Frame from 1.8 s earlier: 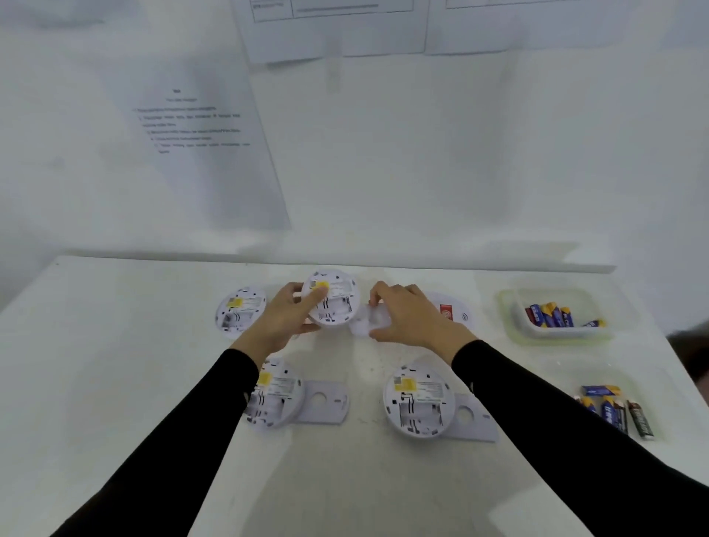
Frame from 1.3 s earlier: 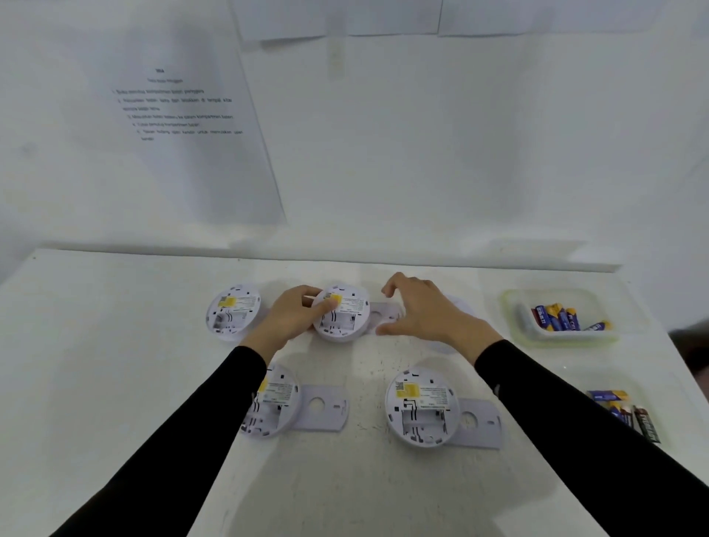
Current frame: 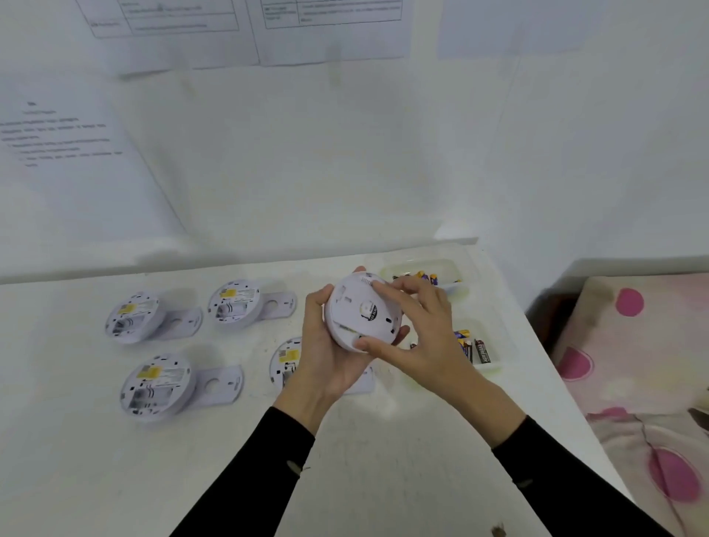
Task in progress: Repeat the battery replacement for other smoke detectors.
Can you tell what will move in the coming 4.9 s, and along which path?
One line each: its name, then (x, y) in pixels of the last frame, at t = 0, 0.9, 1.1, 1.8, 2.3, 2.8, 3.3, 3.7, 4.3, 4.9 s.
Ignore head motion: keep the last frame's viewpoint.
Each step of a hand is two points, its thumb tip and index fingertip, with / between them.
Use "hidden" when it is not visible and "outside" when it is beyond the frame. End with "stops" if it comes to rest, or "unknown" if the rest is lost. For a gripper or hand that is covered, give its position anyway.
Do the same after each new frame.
round white smoke detector: (362, 312) (369, 309) (370, 310) (374, 314) (374, 319) (352, 309) (345, 313) (367, 317) (368, 313) (362, 312)
white mounting plate: (367, 310) (376, 307) (378, 308) (382, 312) (382, 317) (384, 318) (390, 439) stops
black AA battery: hidden hidden hidden hidden hidden hidden (367, 317) (392, 323) (396, 306) hidden
black AA battery: hidden hidden hidden hidden hidden hidden (355, 316) (380, 320) (381, 315) (373, 313)
left hand: (337, 285)/(371, 274) (347, 278)/(383, 276) (348, 275)/(386, 277) (352, 283)/(385, 282) (355, 283)/(392, 289) (329, 279)/(372, 281) (316, 290)/(358, 281) (345, 291)/(381, 284) (344, 289)/(387, 289) (335, 289)/(373, 280)
right hand: (358, 339)/(371, 283) (380, 341)/(375, 280) (389, 345)/(381, 287) (386, 348)/(368, 282) (388, 354)/(378, 293) (392, 357)/(377, 292) (407, 465)/(383, 422) (415, 311)/(399, 306) (391, 309)/(398, 305) (432, 312)/(430, 315)

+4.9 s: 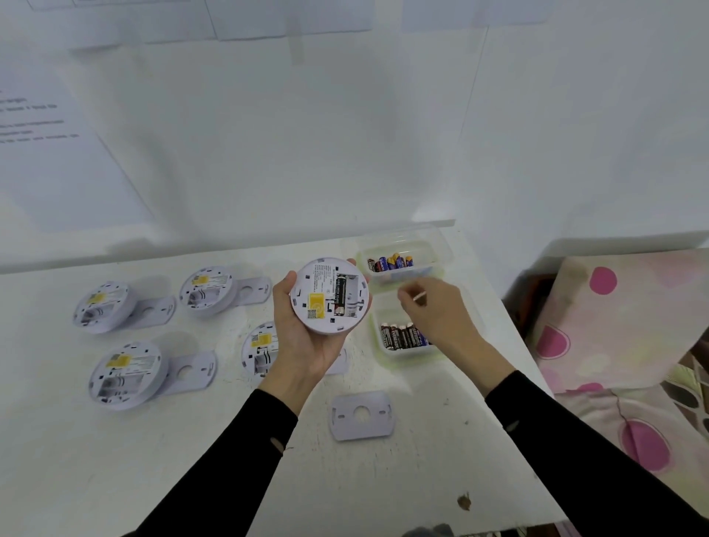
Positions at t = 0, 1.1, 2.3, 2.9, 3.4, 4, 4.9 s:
round white smoke detector: (330, 295) (331, 289) (290, 304) (272, 259) (289, 274) (295, 277) (289, 278)
white mounting plate: (361, 415) (361, 415) (344, 404) (313, 282) (326, 283) (332, 285) (336, 281)
white mounting plate: (338, 362) (338, 362) (338, 362) (338, 362) (338, 362) (338, 362) (325, 355)
left hand: (300, 271)/(341, 262) (299, 265)/(346, 266) (285, 298)/(299, 284) (269, 252)/(268, 257) (287, 270)/(284, 270) (295, 273)/(291, 279) (287, 365)/(260, 312)
right hand: (402, 293)/(400, 296) (372, 317)/(342, 299) (346, 428)/(328, 392) (319, 293)/(318, 268) (322, 297)/(326, 271) (338, 289)/(342, 286) (314, 359)/(307, 331)

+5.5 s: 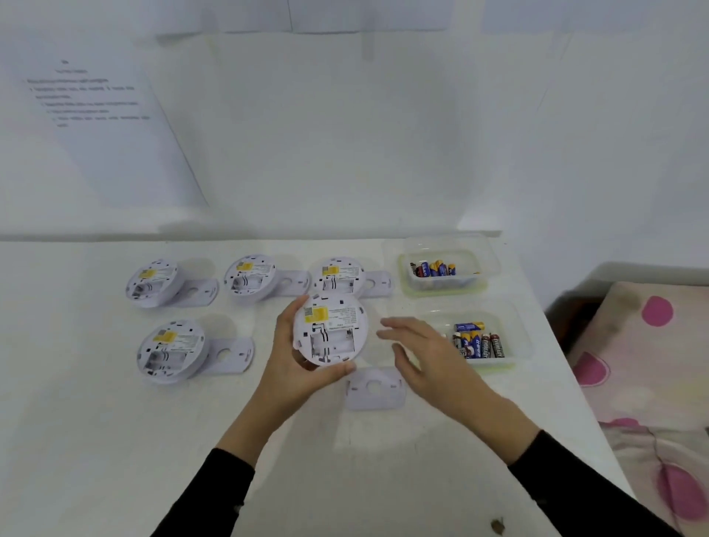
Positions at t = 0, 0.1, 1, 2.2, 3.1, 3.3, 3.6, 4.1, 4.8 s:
round white smoke detector: (330, 329) (327, 316) (344, 291) (358, 286) (351, 276) (351, 276) (355, 279) (357, 282) (366, 291)
blue and yellow AA battery: hidden hidden (434, 239) (358, 303) (355, 291) (355, 291) (359, 292) (353, 301) (371, 305)
blue and yellow AA battery: hidden hidden hidden hidden hidden (425, 258) (415, 264) (355, 289) (371, 294)
left hand: (350, 372)/(315, 299) (351, 357)/(311, 285) (339, 287)/(329, 254) (336, 273)/(339, 247) (331, 263)/(333, 239) (332, 264)/(334, 239) (337, 267)/(338, 243) (342, 272)/(341, 247) (355, 289)/(354, 259)
right hand: (396, 347)/(378, 332) (428, 289)/(409, 279) (440, 227)/(440, 224) (375, 303)/(376, 289) (418, 266)/(423, 266) (424, 248)/(426, 247) (418, 266)/(410, 239) (363, 289)/(359, 275) (397, 289)/(391, 274)

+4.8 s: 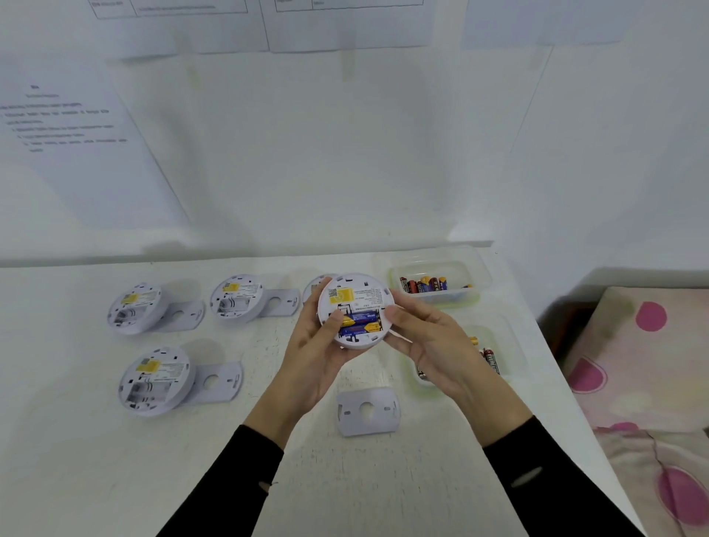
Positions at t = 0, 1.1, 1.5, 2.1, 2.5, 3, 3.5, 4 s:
round white smoke detector: (356, 310) (311, 333) (325, 334) (324, 331) (327, 332) (324, 335) (319, 364) (330, 382)
white mounting plate: (368, 411) (356, 355) (334, 328) (327, 328) (327, 330) (323, 334) hidden hidden
blue and yellow AA battery: (360, 329) (312, 354) hidden hidden hidden hidden hidden hidden
blue and yellow AA battery: (360, 318) (310, 342) hidden hidden hidden hidden hidden hidden
left hand: (342, 314)/(341, 281) (282, 324)/(288, 307) (304, 317)/(302, 307) (296, 315)/(304, 296) (298, 315)/(305, 299) (304, 307)/(317, 301) (284, 344)/(300, 338) (316, 386)/(301, 357)
right hand: (386, 312)/(379, 295) (348, 377)/(355, 340) (318, 343)/(334, 309) (349, 313)/(351, 292) (352, 335)/(344, 317) (346, 347)/(342, 317) (350, 380)/(334, 366) (317, 422)/(338, 352)

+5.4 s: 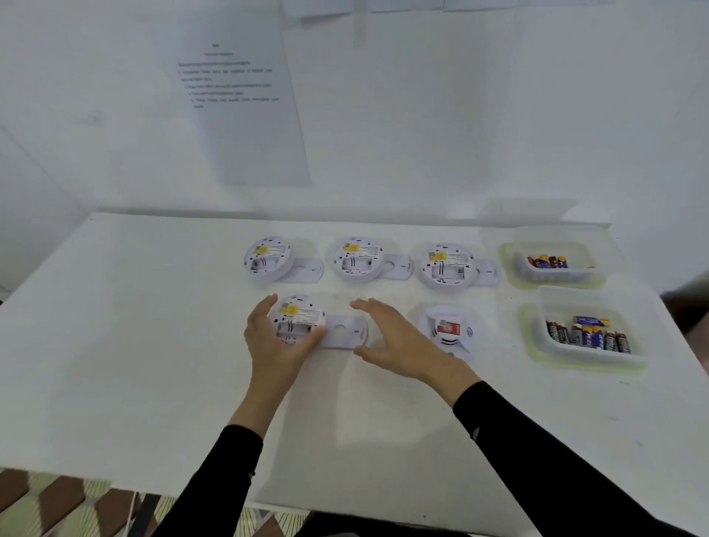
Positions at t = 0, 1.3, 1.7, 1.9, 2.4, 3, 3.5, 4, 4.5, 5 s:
round white smoke detector: (296, 321) (498, 298) (520, 260) (529, 259) (521, 252) (529, 253) (533, 254) (505, 250) (506, 249) (510, 254)
white mounting plate: (342, 331) (507, 393) stops
blue and yellow AA battery: hidden hidden hidden hidden (571, 250) (529, 271) (519, 276) (495, 271) (496, 270) (503, 273)
left hand: (324, 331)/(276, 297) (470, 275)/(471, 267) (486, 244)/(497, 240) (489, 242)/(509, 236) (481, 242)/(485, 229) (488, 241)/(495, 225) (489, 242)/(499, 228) (465, 241)/(480, 233) (466, 241)/(483, 234) (471, 243)/(483, 235)
right hand: (356, 348)/(352, 302) (517, 401)/(506, 373) (563, 247)/(555, 254) (542, 260)/(548, 254) (579, 244)/(589, 240) (548, 261)/(550, 265) (533, 269)/(544, 260) (562, 253)/(547, 251) (544, 251)/(550, 250) (555, 238)/(556, 230)

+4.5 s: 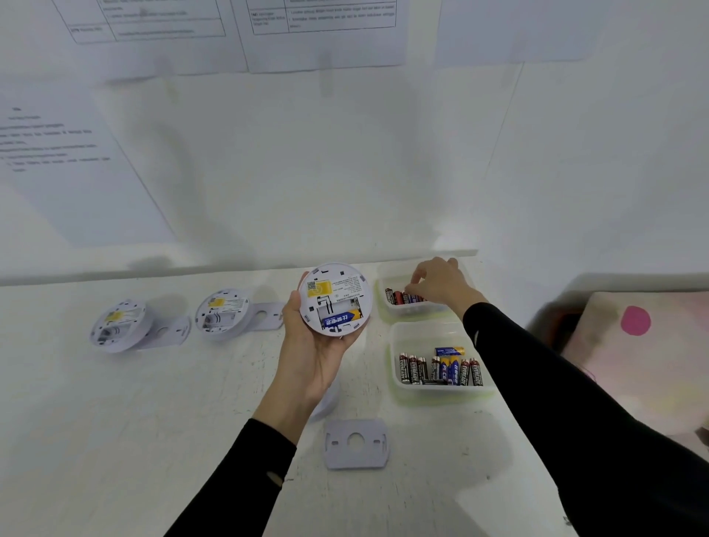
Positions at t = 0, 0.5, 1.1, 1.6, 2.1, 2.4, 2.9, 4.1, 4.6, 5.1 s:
round white smoke detector: (335, 299) (340, 303) (343, 312) (340, 314) (310, 326) (306, 337) (326, 345) (316, 336) (216, 369) (136, 406)
white mounting plate: (356, 443) (356, 443) (356, 443) (356, 443) (357, 447) (357, 450) (329, 345) (315, 336) hidden hidden
blue and yellow AA battery: (340, 318) (347, 320) (347, 327) (346, 333) (313, 344) (309, 356) hidden hidden hidden hidden
blue and yellow AA battery: hidden (358, 297) (349, 316) (347, 322) (312, 333) (308, 346) hidden hidden hidden hidden
left hand: (302, 293)/(328, 281) (307, 295)/(329, 282) (335, 311)/(344, 294) (334, 319)/(333, 294) (276, 321)/(306, 308) (270, 336)/(302, 319) (295, 342)/(327, 321) (290, 315)/(315, 308) (189, 354)/(209, 339) (122, 408)/(119, 385)
right hand: (407, 286)/(414, 284) (366, 288)/(365, 280) (373, 299)/(370, 281) (371, 309)/(366, 293) (351, 471)/(344, 427) (356, 475)/(346, 430) (316, 367)/(338, 330) (340, 346)/(331, 324) (270, 365)/(235, 349) (219, 377)/(200, 359)

